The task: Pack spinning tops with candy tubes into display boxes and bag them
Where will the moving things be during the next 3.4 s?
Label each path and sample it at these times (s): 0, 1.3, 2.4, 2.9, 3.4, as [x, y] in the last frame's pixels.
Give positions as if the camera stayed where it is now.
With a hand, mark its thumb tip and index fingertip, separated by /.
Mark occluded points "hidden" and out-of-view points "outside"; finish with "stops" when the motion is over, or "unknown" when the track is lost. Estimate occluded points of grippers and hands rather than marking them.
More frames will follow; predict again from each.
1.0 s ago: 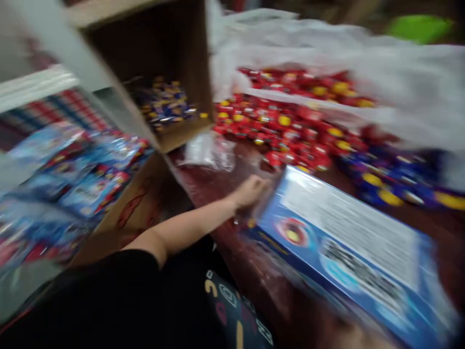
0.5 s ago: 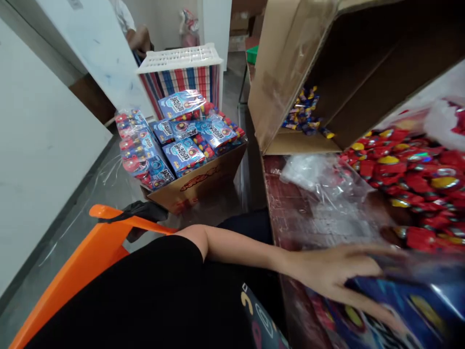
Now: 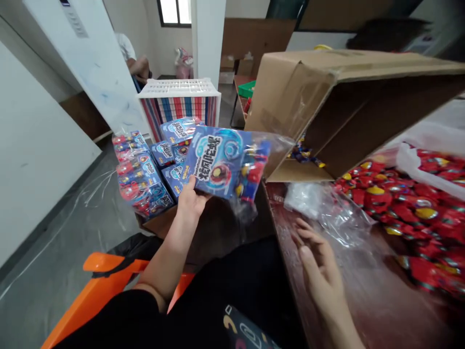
bagged blue spinning top display box: [229, 165] [198, 156] stops
left hand: [194, 174]/[197, 172] [199, 300]/[193, 293] [75, 193]/[69, 203] unknown
right hand: [293, 243]/[291, 230] [298, 261]/[294, 259] [249, 147]/[249, 147] [223, 83]/[229, 85] [207, 104]/[207, 100]

